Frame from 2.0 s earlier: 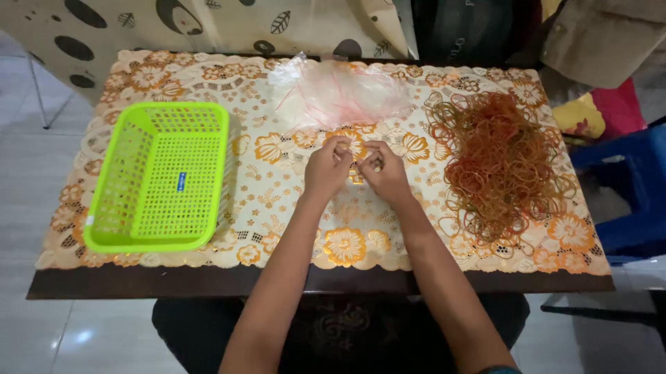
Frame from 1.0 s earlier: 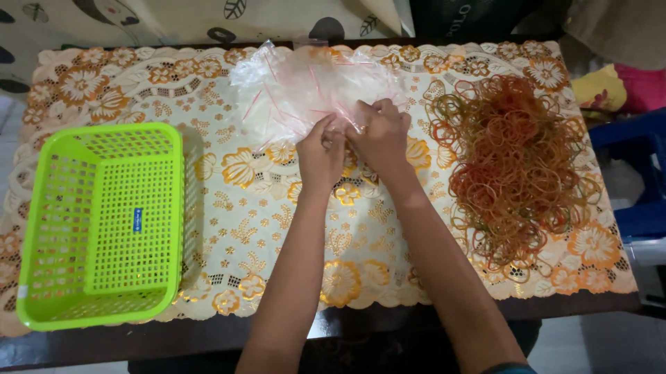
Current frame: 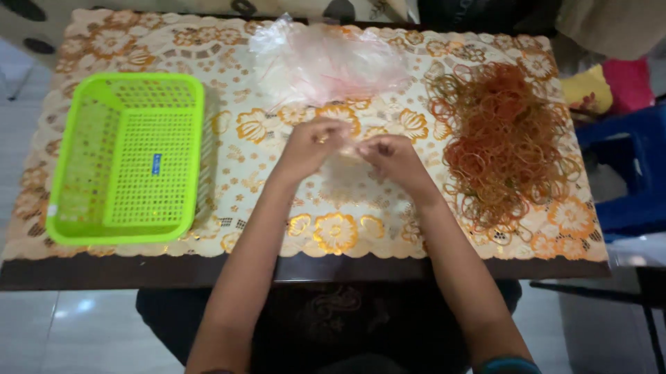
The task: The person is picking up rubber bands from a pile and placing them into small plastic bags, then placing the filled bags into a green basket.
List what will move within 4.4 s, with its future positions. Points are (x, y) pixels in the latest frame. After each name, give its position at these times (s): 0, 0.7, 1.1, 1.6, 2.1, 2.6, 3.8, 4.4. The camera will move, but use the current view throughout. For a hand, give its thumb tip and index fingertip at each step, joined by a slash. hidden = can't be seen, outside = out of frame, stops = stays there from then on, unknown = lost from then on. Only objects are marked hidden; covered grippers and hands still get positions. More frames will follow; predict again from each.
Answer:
small clear zip bag: (351, 145) (366, 147) (369, 141) (364, 140) (356, 144) (358, 145) (367, 154) (373, 155)
left hand: (347, 140)/(350, 127) (360, 153)/(360, 149) (371, 160)/(368, 150) (357, 157)/(355, 150) (348, 155)/(345, 148) (349, 157)/(343, 163) (375, 169)/(361, 138) (388, 173)/(386, 143)
right hand: (360, 152)/(359, 149) (371, 148)/(371, 147) (367, 149)/(369, 142) (374, 154)/(373, 150) (355, 162)/(354, 149) (371, 157)/(363, 149) (386, 154)/(384, 137) (385, 167)/(383, 161)

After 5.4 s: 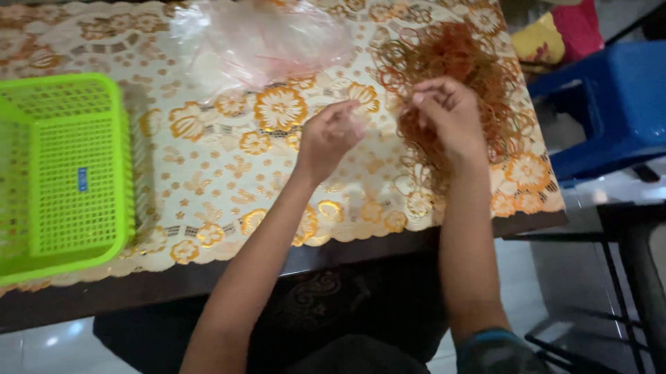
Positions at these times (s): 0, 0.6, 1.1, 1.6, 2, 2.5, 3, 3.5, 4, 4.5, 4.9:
small clear zip bag: (344, 129) (359, 144) (357, 144) (359, 144) (356, 144) (353, 141) (352, 141) (290, 143) (290, 149) (281, 143) (281, 151)
red rubber band: hidden hidden hidden (420, 126) (424, 112) (397, 153) (388, 139) (336, 125) (323, 134) (322, 136) (320, 155)
left hand: (366, 132)/(356, 99) (347, 115)/(384, 121) (349, 117)/(385, 122) (348, 117)/(383, 121) (346, 116)/(383, 120) (343, 115)/(381, 116) (340, 115)/(375, 115) (262, 116)/(314, 108) (273, 121)/(318, 120) (256, 119)/(308, 114) (263, 125)/(310, 125)
right hand: (413, 97)/(415, 86) (426, 133)/(422, 122) (424, 136)/(422, 133) (421, 125)/(422, 119) (434, 108)/(430, 103) (399, 168)/(398, 164) (396, 147)/(395, 141) (340, 117)/(331, 99) (329, 126)/(325, 108) (350, 119)/(331, 114) (328, 153)/(322, 163)

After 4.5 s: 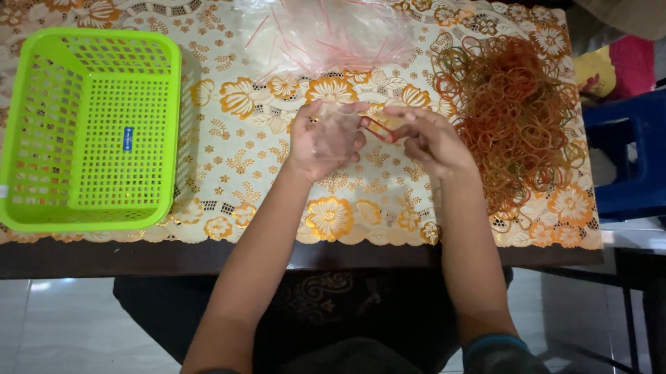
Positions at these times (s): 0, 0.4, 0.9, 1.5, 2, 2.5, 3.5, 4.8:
small clear zip bag: (335, 131) (336, 138) (353, 153) (355, 161) (355, 170) (354, 172) (414, 140) (411, 133)
red rubber band: (378, 130) (372, 150) (407, 135) (375, 143) hidden hidden (408, 151) (402, 147)
left hand: (317, 102)/(368, 106) (324, 109)/(370, 117) (359, 127)/(383, 143) (372, 134)/(381, 154) (376, 151)/(377, 174) (380, 154)/(377, 179) (413, 103)/(450, 129) (402, 101)/(440, 122)
right hand: (410, 118)/(389, 109) (379, 148)/(370, 157) (404, 124)/(405, 127) (382, 143)/(385, 160) (352, 178)/(354, 188) (346, 191)/(358, 199) (494, 109)/(492, 100) (469, 135)/(472, 132)

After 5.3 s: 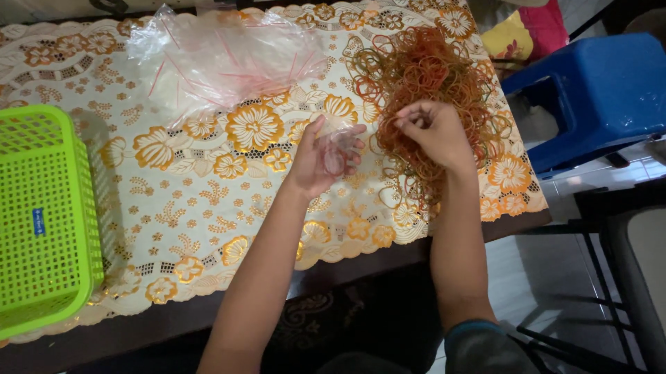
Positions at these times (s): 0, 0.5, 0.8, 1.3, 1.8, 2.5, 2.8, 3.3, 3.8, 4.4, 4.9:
small clear zip bag: (337, 146) (338, 146) (331, 149) (332, 149) (333, 149) (332, 150) (329, 150) (285, 151) (267, 156) (267, 160) (286, 173)
red rubber band: (334, 160) (333, 160) (327, 164) (329, 162) (330, 163) (329, 164) (327, 162) (283, 166) (267, 170) (267, 172) hidden
red rubber band: hidden hidden hidden hidden hidden (400, 125) (390, 124) (327, 140) (303, 135) (306, 164) (338, 140)
left hand: (320, 117)/(364, 129) (318, 119)/(363, 126) (309, 121)/(356, 127) (312, 121)/(357, 127) (313, 120)/(359, 127) (311, 121)/(358, 127) (307, 121)/(355, 121) (254, 123)/(311, 122) (238, 127)/(291, 131) (234, 133)/(292, 131) (280, 141)/(320, 153)
right hand: (399, 129)/(397, 118) (403, 130)/(397, 120) (400, 156)/(396, 140) (405, 150)/(405, 131) (396, 136)/(389, 125) (400, 124)/(394, 112) (392, 124)/(392, 106) (325, 145)/(324, 124) (314, 123)/(311, 102) (307, 169)/(306, 171) (333, 138)/(332, 133)

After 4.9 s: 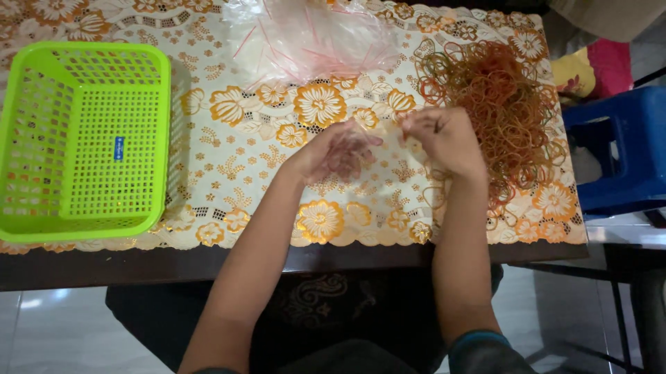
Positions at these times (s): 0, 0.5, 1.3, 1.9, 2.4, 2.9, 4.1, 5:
small clear zip bag: (347, 152) (349, 156) (352, 162) (351, 160) (370, 154) (433, 125) stops
red rubber band: (403, 130) (369, 127) (358, 157) hidden hidden hidden hidden hidden
left hand: (351, 119)/(380, 140) (357, 126)/(377, 138) (367, 137)/(374, 158) (367, 135)/(372, 159) (379, 122)/(398, 134) (421, 91)/(461, 111) stops
right hand: (399, 127)/(398, 123) (362, 135)/(358, 134) (358, 151)/(356, 165) (365, 147)/(360, 152) (387, 142)/(377, 130) (492, 123)/(490, 118) (476, 118)/(470, 106) (466, 125)/(460, 119)

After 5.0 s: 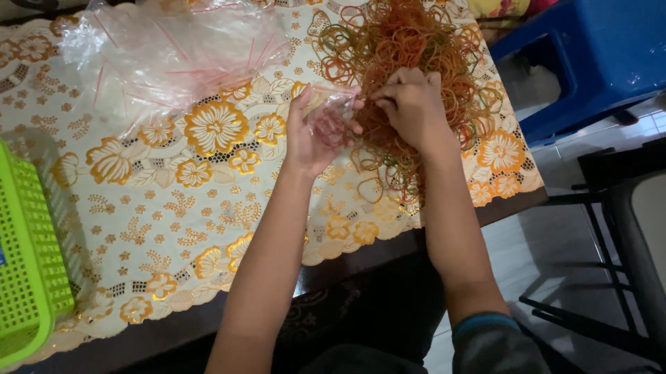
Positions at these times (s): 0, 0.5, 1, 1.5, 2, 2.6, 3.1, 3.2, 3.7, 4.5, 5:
small clear zip bag: (330, 118) (325, 119) (257, 150) (229, 162) (227, 167) (248, 174) (256, 183) (260, 184) (256, 190) (309, 157) (344, 125)
red rubber band: hidden (377, 104) (310, 133) (265, 136) (264, 169) (298, 136) (262, 150) hidden hidden hidden hidden
left hand: (310, 89)/(359, 89) (290, 83)/(349, 87) (211, 121)/(281, 113) (182, 140)/(251, 129) (178, 145)/(251, 129) (225, 143)/(283, 154) (255, 152)/(273, 167) (261, 155)/(276, 169) (252, 156)/(279, 180) (286, 120)/(335, 126) (323, 92)/(370, 97)
right hand: (381, 101)/(374, 97) (380, 104)/(380, 101) (318, 126)/(314, 111) (268, 122)/(268, 101) (265, 171)/(264, 175) (295, 139)/(297, 139) (269, 153)/(268, 168) (268, 156)/(275, 176) (271, 172)/(261, 166) (373, 86)/(358, 76) (415, 100)/(410, 87)

